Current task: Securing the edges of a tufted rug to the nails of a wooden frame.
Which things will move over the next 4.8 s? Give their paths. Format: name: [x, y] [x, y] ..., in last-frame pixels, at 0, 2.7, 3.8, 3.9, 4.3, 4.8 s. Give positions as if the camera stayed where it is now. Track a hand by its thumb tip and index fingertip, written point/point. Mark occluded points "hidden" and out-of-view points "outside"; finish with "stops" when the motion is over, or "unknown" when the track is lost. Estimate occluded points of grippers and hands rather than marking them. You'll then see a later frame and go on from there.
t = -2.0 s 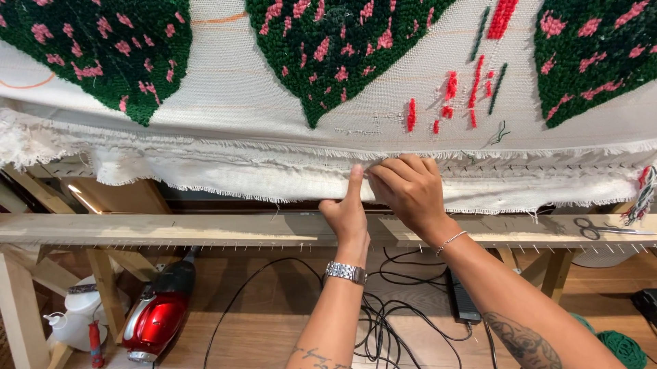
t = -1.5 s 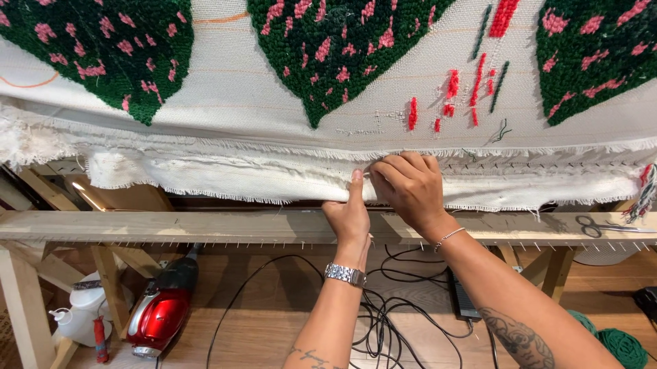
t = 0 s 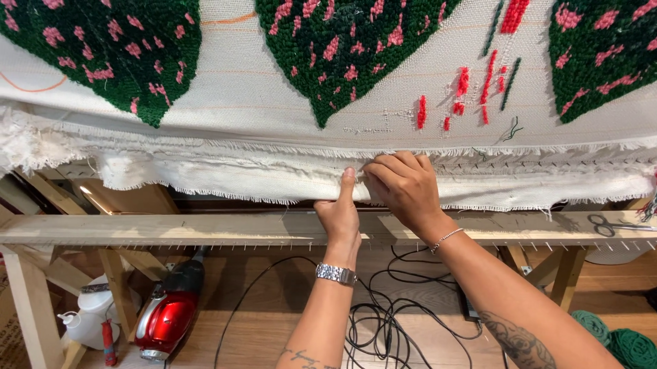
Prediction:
white rug backing cloth with tufted green leaves: [320, 109] [310, 106] [308, 110] [308, 110] [310, 116] [309, 116]
left hand: [350, 172]/[352, 172] [424, 330]/[420, 330] [331, 175]/[335, 179] [331, 176]/[334, 178] [340, 174]/[340, 174] [350, 179]/[347, 180]

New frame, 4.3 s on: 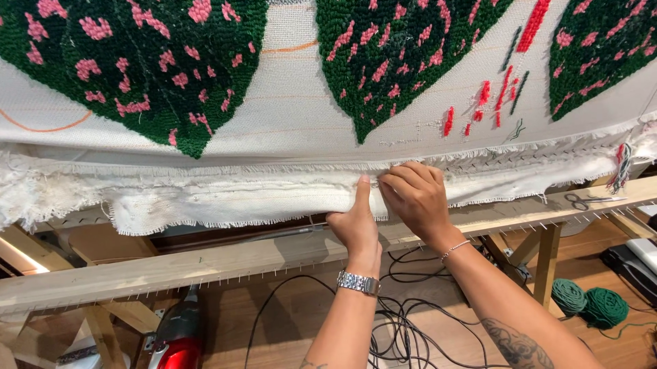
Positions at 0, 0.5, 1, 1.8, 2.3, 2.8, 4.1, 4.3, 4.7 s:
left hand: [364, 178]/[358, 179] [372, 182]/[365, 184] [365, 192]/[363, 195] [363, 188]/[361, 188] [363, 182]/[352, 179] [356, 187]/[353, 187] [344, 182]/[345, 185] [343, 182]/[340, 182] [341, 190]/[340, 188]
right hand: [382, 184]/[384, 178] [383, 185]/[385, 178] [381, 186]/[382, 180] [371, 189]/[372, 180] [370, 188]/[371, 181] [366, 188]/[369, 181] [356, 191]/[357, 182] stops

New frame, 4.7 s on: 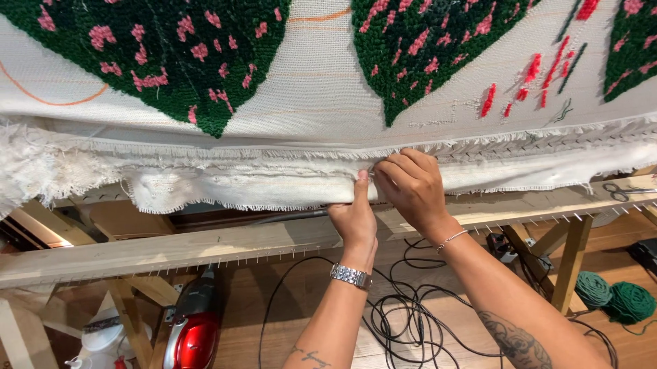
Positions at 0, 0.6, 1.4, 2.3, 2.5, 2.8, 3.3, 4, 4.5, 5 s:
left hand: [363, 175]/[361, 172] [357, 173]/[360, 176] [351, 167]/[353, 177] [350, 178]/[349, 178] [347, 178]/[348, 179] [347, 176]/[353, 188] [340, 174]/[340, 172] [337, 174]/[341, 192] [331, 179]/[336, 195] [333, 177]/[337, 190]
right hand: [379, 173]/[381, 166] [376, 174]/[377, 166] [367, 178]/[369, 168] [365, 174]/[367, 168] [366, 174]/[368, 168] [368, 175]/[368, 167] [351, 181]/[351, 170] [351, 177]/[352, 170] [349, 176]/[349, 169] [344, 178]/[345, 171]

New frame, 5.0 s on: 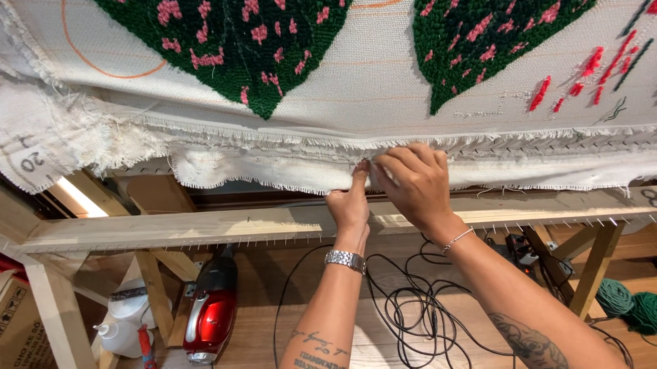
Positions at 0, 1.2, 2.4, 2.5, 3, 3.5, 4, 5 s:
left hand: [363, 166]/[367, 180] [360, 165]/[358, 163] [360, 165]/[366, 185] [361, 164]/[367, 194] [359, 161]/[352, 156] [356, 157]/[339, 152] [352, 165]/[354, 172] [346, 165]/[337, 156]
right hand: [378, 167]/[380, 160] [371, 167]/[374, 160] [375, 166]/[377, 158] [375, 166]/[377, 159] [369, 169]/[371, 160] [368, 169]/[370, 161] [368, 166]/[370, 159] [355, 170]/[354, 158]

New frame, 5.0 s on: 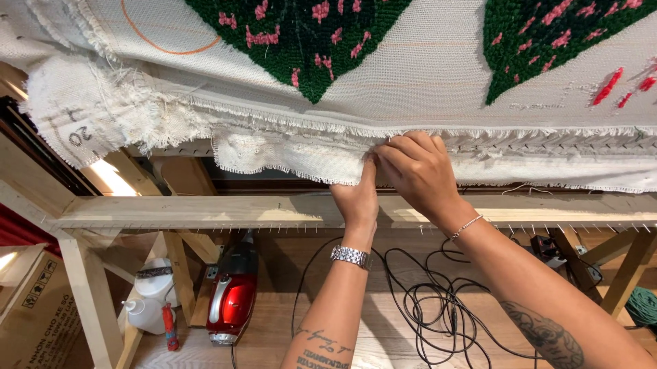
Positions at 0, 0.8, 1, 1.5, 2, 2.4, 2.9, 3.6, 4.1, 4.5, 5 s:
left hand: [370, 157]/[361, 147] [362, 156]/[354, 153] [361, 159]/[355, 157] [361, 154]/[355, 154] [351, 148]/[344, 147] [353, 150]/[341, 143] [351, 155]/[348, 152] [352, 154]/[343, 146] [343, 147]/[337, 154] [343, 151]/[330, 144] [339, 156]/[336, 153]
right hand: [381, 162]/[381, 150] [379, 159]/[381, 151] [380, 158]/[381, 151] [379, 158]/[380, 151] [366, 157]/[367, 148] [365, 156]/[367, 148] [365, 154]/[366, 149] [361, 158]/[360, 149] stops

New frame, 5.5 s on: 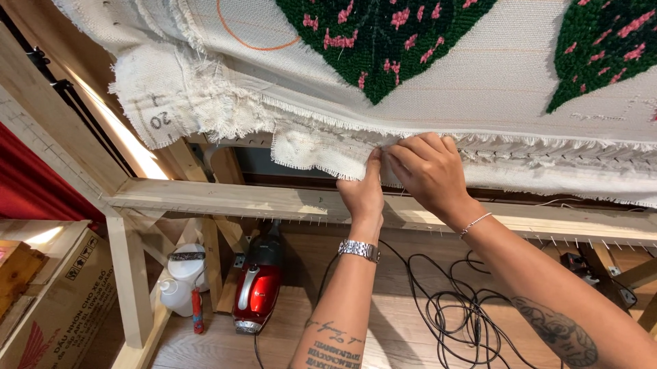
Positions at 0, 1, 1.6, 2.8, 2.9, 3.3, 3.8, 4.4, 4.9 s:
left hand: [378, 152]/[377, 154] [369, 151]/[367, 151] [364, 148]/[365, 154] [353, 149]/[355, 153] [352, 149]/[353, 150] [349, 148]/[354, 156] [347, 145]/[348, 145] [344, 141]/[345, 154] [344, 148]/[347, 155]
right hand: [392, 158]/[394, 150] [383, 154]/[386, 148] [382, 152]/[383, 147] [371, 152]/[374, 148] [371, 153]/[373, 148] [370, 151]/[371, 148] [361, 155]/[363, 148] [357, 149]/[360, 145] [357, 149]/[360, 147]

